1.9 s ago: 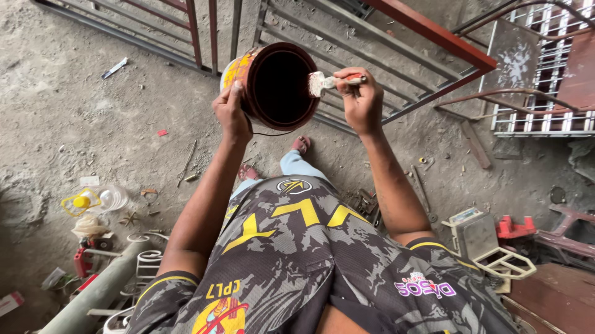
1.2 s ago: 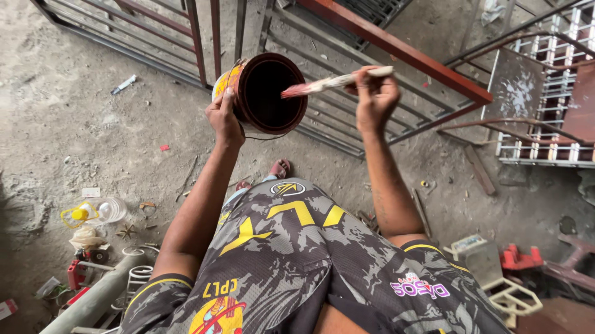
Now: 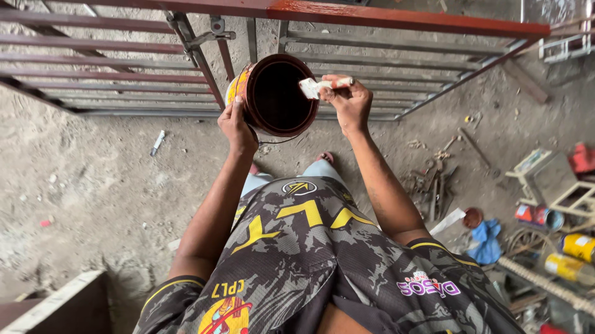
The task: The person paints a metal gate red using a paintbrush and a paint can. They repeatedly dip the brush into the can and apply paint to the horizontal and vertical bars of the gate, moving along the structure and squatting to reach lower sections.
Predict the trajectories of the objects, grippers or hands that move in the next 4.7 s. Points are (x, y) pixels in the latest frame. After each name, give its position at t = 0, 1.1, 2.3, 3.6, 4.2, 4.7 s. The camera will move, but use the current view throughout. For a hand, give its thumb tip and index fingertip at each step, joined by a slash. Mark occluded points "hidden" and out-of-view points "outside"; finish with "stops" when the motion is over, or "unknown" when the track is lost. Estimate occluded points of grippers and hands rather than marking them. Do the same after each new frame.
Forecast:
open paint can with yellow label: (275, 96) (212, 110) (239, 82) (261, 77) (292, 82) (293, 90)
white-handled paintbrush: (322, 86) (308, 56) (314, 47) (402, 83) (386, 76) (380, 71)
left hand: (237, 99)/(247, 101) (163, 128)/(172, 136) (191, 82)/(197, 95) (213, 64)/(218, 76) (251, 69)/(255, 82) (252, 83)/(264, 89)
right hand: (324, 89)/(331, 86) (317, 58)/(320, 57) (325, 54)/(329, 52) (405, 88)/(406, 93) (394, 83)/(391, 87) (380, 75)/(383, 78)

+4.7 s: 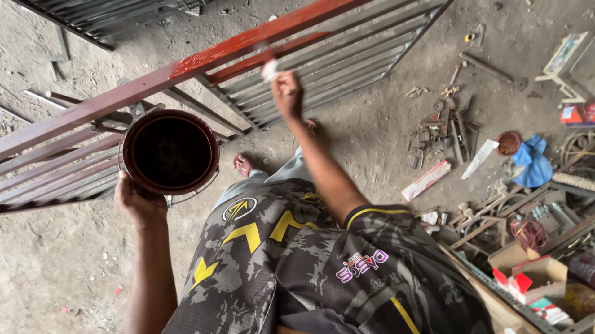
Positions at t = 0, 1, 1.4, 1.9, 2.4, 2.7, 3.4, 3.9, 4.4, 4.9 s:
open paint can with yellow label: (171, 152) (167, 158) (170, 156) (176, 154) (172, 151) (171, 151) (161, 154) (173, 154) (203, 135) (212, 129)
white-handled paintbrush: (273, 73) (295, 59) (324, 59) (387, 50) (261, 85) (336, 52) (359, 34) (288, 55) (257, 69) (221, 146)
left hand: (121, 172)/(133, 172) (124, 184)/(136, 183) (122, 180)/(136, 176) (122, 169)/(135, 173) (121, 168)/(132, 167) (119, 167)/(132, 163) (115, 181)/(127, 181) (136, 180)/(145, 170) (163, 152)/(171, 159) (175, 135)/(185, 135)
right hand: (277, 77)/(281, 79) (302, 59)/(309, 60) (332, 62)/(333, 65) (396, 54)/(394, 59) (276, 82)/(276, 83) (345, 55)/(346, 60) (364, 34)/(367, 42) (297, 53)/(302, 56) (266, 69)/(270, 72) (227, 153)/(227, 148)

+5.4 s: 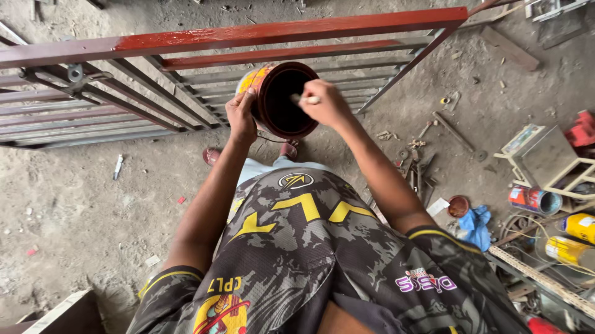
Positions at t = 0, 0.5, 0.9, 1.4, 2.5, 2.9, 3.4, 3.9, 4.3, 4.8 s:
open paint can with yellow label: (283, 99) (285, 93) (290, 91) (292, 89) (283, 88) (280, 90) (282, 88) (277, 89) (283, 89) (296, 89)
white-handled paintbrush: (304, 99) (350, 95) (338, 105) (394, 96) (369, 69) (410, 64) (347, 65) (406, 61) (333, 67) (457, 65)
left hand: (251, 90)/(259, 92) (254, 85)/(263, 94) (258, 83)/(266, 91) (255, 83)/(262, 87) (242, 88)/(249, 97) (238, 89)/(246, 101) (240, 87)/(248, 94) (236, 86)/(242, 97) (241, 88)/(248, 94) (257, 83)/(263, 93)
right hand: (307, 99)/(312, 99) (357, 90)/(365, 95) (344, 113)/(349, 112) (400, 107)/(405, 103) (366, 75)/(372, 73) (410, 71)/(417, 69) (350, 74)/(351, 73) (404, 72)/(408, 74) (334, 73)/(337, 71) (453, 72)/(458, 70)

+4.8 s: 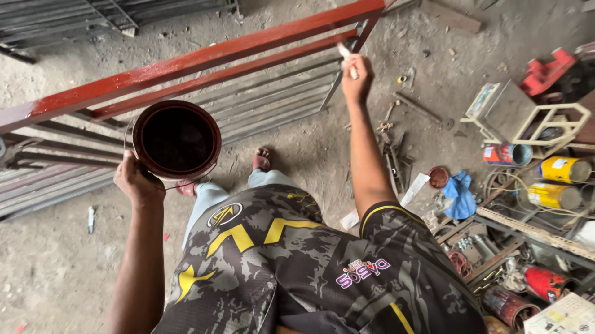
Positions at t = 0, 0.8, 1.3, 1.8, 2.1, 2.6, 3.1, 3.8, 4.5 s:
white-handled paintbrush: (347, 57) (338, 64) (277, 72) (374, 70) (283, 80) (355, 41) (355, 35) (362, 38) (367, 40)
left hand: (127, 152)/(137, 160) (138, 150)/(145, 157) (137, 146)/(145, 153) (132, 149)/(138, 162) (132, 151)/(141, 155) (133, 150)/(141, 156) (133, 154)/(142, 158) stops
right hand: (347, 65)/(349, 62) (351, 72)/(355, 78) (292, 80)/(294, 78) (380, 72)/(379, 78) (291, 82)/(292, 82) (351, 53)/(353, 55) (352, 39)/(357, 30) (361, 40)/(362, 43) (361, 42)/(362, 44)

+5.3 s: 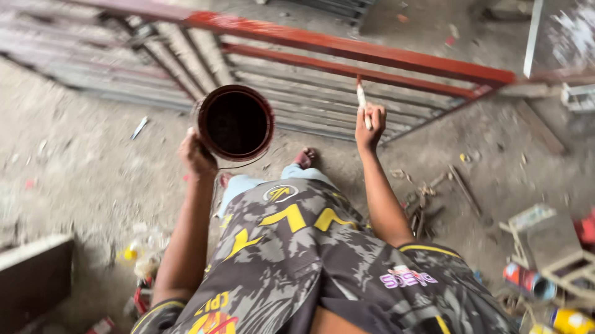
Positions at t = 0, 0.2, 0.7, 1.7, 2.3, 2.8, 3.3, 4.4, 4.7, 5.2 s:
open paint can with yellow label: (235, 122) (192, 134) (108, 162) (91, 134) (88, 131) (89, 125) (103, 124) (141, 122) (145, 112) (136, 99)
white-handled paintbrush: (363, 100) (296, 102) (207, 62) (65, 138) (89, 141) (78, 156) (96, 148) (183, 127) (186, 83) (192, 59)
left hand: (190, 131)/(196, 140) (148, 149)/(157, 154) (63, 182)/(74, 181) (47, 137)/(51, 144) (54, 117)/(59, 126) (54, 106)/(59, 113) (68, 106)/(74, 115) (101, 111)/(105, 121) (110, 97)/(107, 106) (101, 81)/(105, 84)
right hand: (361, 108)/(367, 113) (299, 108)/(307, 111) (217, 66)/(226, 68) (66, 141)/(61, 130) (92, 140)/(85, 135) (88, 168)/(74, 162) (101, 150)/(103, 147) (197, 134)/(202, 132) (192, 99)/(201, 96) (188, 73)/(192, 71)

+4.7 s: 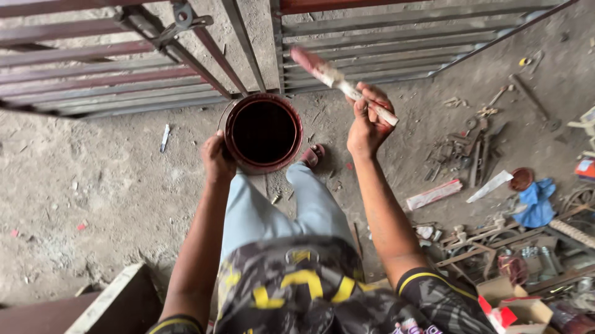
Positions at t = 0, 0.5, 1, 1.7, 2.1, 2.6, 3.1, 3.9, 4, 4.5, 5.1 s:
open paint can with yellow label: (263, 133) (238, 119) (235, 127) (237, 126) (236, 131) (238, 132) (242, 134) (259, 136) (264, 137) (287, 135) (313, 126)
white-handled paintbrush: (340, 83) (314, 41) (306, 57) (329, 54) (342, 11) (352, 45) (338, 27) (385, 46) (347, 52) (423, 52) (441, 79)
left hand: (219, 132)/(223, 144) (194, 115)/(201, 118) (193, 122)/(193, 135) (192, 122)/(192, 134) (193, 128)/(196, 138) (196, 128)/(196, 141) (199, 129)/(200, 141) (218, 129)/(216, 141) (223, 129)/(222, 140) (248, 127)/(248, 138) (284, 124)/(281, 131)
right hand: (360, 101)/(368, 93) (316, 64)/(321, 59) (301, 78)/(300, 75) (329, 71)/(332, 71) (347, 21)/(354, 16) (360, 58)/(365, 53) (347, 37)/(348, 35) (386, 60)/(393, 54) (346, 63)/(349, 61) (421, 63)/(430, 57) (450, 91)/(461, 90)

